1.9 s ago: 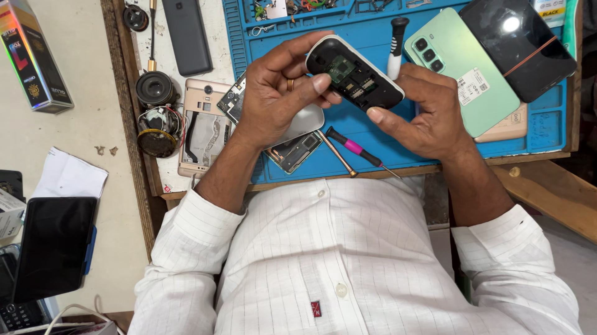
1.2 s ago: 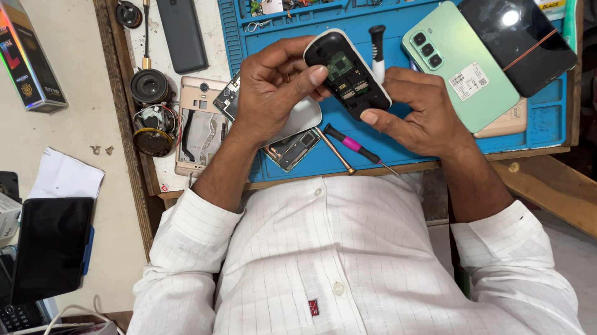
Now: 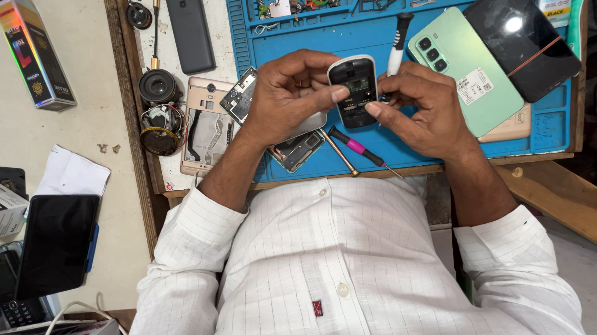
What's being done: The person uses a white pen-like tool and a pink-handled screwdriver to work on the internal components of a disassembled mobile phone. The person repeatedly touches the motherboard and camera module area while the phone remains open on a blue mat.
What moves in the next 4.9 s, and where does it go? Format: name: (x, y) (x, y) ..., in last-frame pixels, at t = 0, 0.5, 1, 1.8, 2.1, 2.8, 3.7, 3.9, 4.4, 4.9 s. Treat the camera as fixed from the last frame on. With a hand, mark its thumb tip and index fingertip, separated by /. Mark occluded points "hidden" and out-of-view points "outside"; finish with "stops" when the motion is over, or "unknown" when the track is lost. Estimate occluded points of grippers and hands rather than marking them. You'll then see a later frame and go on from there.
small opened phone with exposed green circuit board: (355, 91) (438, 75) (435, 81) (428, 90) (427, 91) (422, 94) (421, 94) (421, 94) (420, 96) (416, 100)
white and black pen-like screwdriver: (396, 52) (527, 56) (527, 54) (485, 81) (465, 95) (461, 93) (468, 87) (467, 88) (470, 86) (455, 95)
left hand: (344, 92)/(345, 64) (427, 69)/(434, 32) (425, 118)/(425, 70) (412, 119)/(414, 83) (411, 120)/(413, 83) (406, 124)/(407, 88) (405, 124)/(406, 87) (404, 124)/(405, 87) (405, 125)/(403, 90) (404, 129)/(401, 92)
right hand: (373, 106)/(376, 90) (507, 77)/(497, 63) (491, 73)/(596, 41) (454, 95)/(519, 64) (446, 102)/(490, 83) (441, 105)/(482, 82) (445, 100)/(497, 70) (444, 100)/(493, 74) (441, 102)/(493, 72) (434, 107)/(477, 81)

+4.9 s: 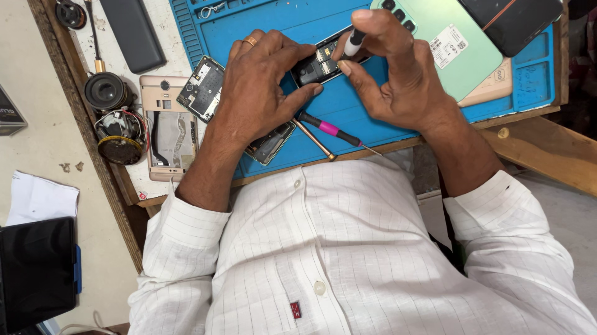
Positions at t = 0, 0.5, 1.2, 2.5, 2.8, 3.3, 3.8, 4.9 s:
small opened phone with exposed green circuit board: (327, 58) (323, 64) (305, 70) (317, 65) (318, 64) (319, 62) (316, 65) (319, 67)
white and black pen-like screwdriver: (353, 44) (355, 39) (324, 69) (372, 32) (361, 40) (357, 44) (345, 51) (352, 54)
left hand: (321, 94)/(309, 51) (316, 100)/(305, 58) (301, 107)/(288, 65) (308, 104)/(291, 52) (308, 103)/(289, 56) (310, 103)/(290, 56) stops
right hand: (340, 63)/(363, 20) (343, 60)/(374, 7) (314, 80)/(330, 50) (354, 57)/outside (341, 64)/(394, 11) (337, 69)/(374, 26) (322, 76)/(356, 29) (334, 72)/(370, 34)

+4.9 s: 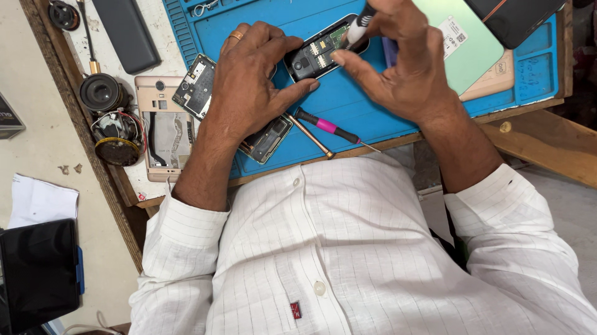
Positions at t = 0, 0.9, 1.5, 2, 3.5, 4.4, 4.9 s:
small opened phone with exposed green circuit board: (324, 49) (327, 44) (321, 53) (317, 53) (208, 62) (203, 73) (193, 81)
white and black pen-like screwdriver: (357, 30) (360, 27) (347, 36) (390, 8) (260, 13) (263, 20) (243, 18)
left hand: (314, 89)/(296, 43) (317, 84)/(298, 38) (312, 92)/(294, 47) (303, 91)/(287, 46) (168, 96)/(148, 40) (164, 106)/(144, 74) (175, 125)/(133, 56)
right hand: (340, 52)/(377, 6) (346, 47)/(377, 7) (336, 58)/(360, 11) (391, 27)/(405, 4) (242, 111)/(238, 41) (238, 110)/(234, 49) (234, 99)/(211, 42)

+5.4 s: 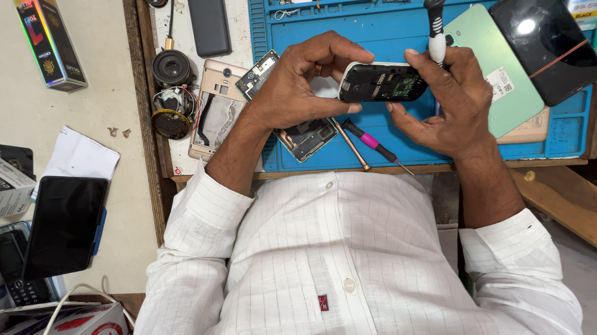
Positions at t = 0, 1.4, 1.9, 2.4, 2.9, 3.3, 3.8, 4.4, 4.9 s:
small opened phone with exposed green circuit board: (383, 83) (413, 88) (412, 89) (413, 83) (400, 85) (398, 90) (397, 91) (394, 89) (400, 87)
white and black pen-like screwdriver: (437, 43) (461, 48) (458, 53) (455, 43) (433, 48) (481, 42) (467, 55) (459, 68) (458, 80)
left hand: (358, 109)/(367, 63) (384, 111)/(392, 63) (382, 114)/(389, 66) (388, 108)/(396, 49) (376, 107)/(379, 59) (377, 113)/(379, 72) (377, 117)/(370, 79) (379, 120)/(369, 81) (388, 119)/(373, 84)
right hand: (391, 99)/(411, 56) (415, 107)/(442, 64) (412, 113)/(439, 70) (415, 106)/(438, 61) (403, 111)/(423, 65) (464, 74)/(455, 47) (456, 72)/(543, 40) (424, 87)/(498, 44) (429, 89)/(488, 63)

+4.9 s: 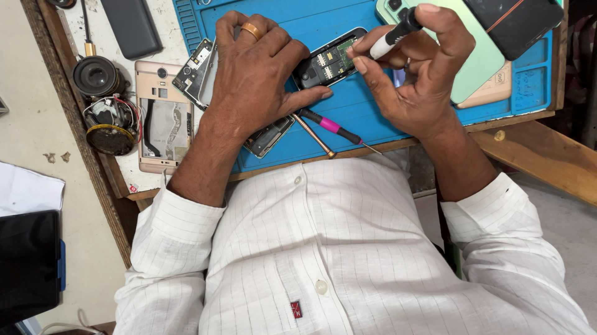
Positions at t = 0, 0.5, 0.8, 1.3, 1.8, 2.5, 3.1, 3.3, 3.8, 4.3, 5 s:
small opened phone with exposed green circuit board: (331, 61) (331, 61) (333, 60) (333, 65) (334, 64) (341, 54) (329, 69) (319, 68) (312, 66) (308, 67) (299, 73)
white and black pen-like screwdriver: (384, 44) (380, 52) (376, 54) (366, 58) (367, 56) (422, 23) (403, 36) (387, 45) (348, 59) (329, 71) (310, 83)
left hand: (325, 102)/(300, 62) (325, 105)/(302, 60) (327, 103)/(303, 59) (326, 109)/(305, 63) (325, 108)/(301, 65) (309, 61)/(314, 22) (331, 128)/(324, 50) (308, 108)/(305, 52) (303, 104)/(295, 56) (301, 105)/(292, 57) (290, 111)/(283, 61)
right hand: (358, 60)/(412, 14) (354, 66)/(405, 35) (348, 69)/(400, 34) (348, 77)/(382, 41) (347, 78)/(392, 38) (392, 37)/outside (379, 54)/(453, 1) (362, 64)/(428, 13) (331, 77)/(373, 36) (314, 84)/(343, 54) (305, 94)/(320, 76)

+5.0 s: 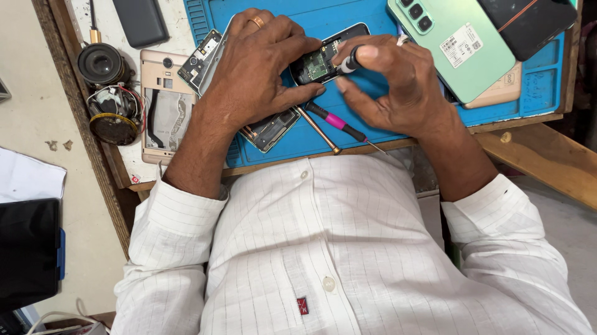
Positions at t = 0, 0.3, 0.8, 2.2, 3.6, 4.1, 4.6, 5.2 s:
small opened phone with exposed green circuit board: (329, 57) (326, 59) (333, 53) (331, 53) (313, 57) (322, 56) stops
white and black pen-like screwdriver: (349, 63) (346, 68) (400, 31) (365, 37) (329, 62) (344, 50) (345, 44) (356, 41)
left hand: (317, 95)/(314, 44) (317, 97)/(311, 47) (323, 95)/(317, 43) (319, 96)/(313, 44) (306, 98)/(299, 48) (312, 99)/(306, 48) (312, 96)/(305, 43) (313, 96)/(305, 42)
right hand: (338, 77)/(366, 53) (338, 79)/(357, 60) (370, 50)/(441, 6) (338, 59)/(389, 8) (323, 76)/(338, 44) (336, 68)/(360, 25) (328, 67)/(360, 21) (330, 60)/(379, 12)

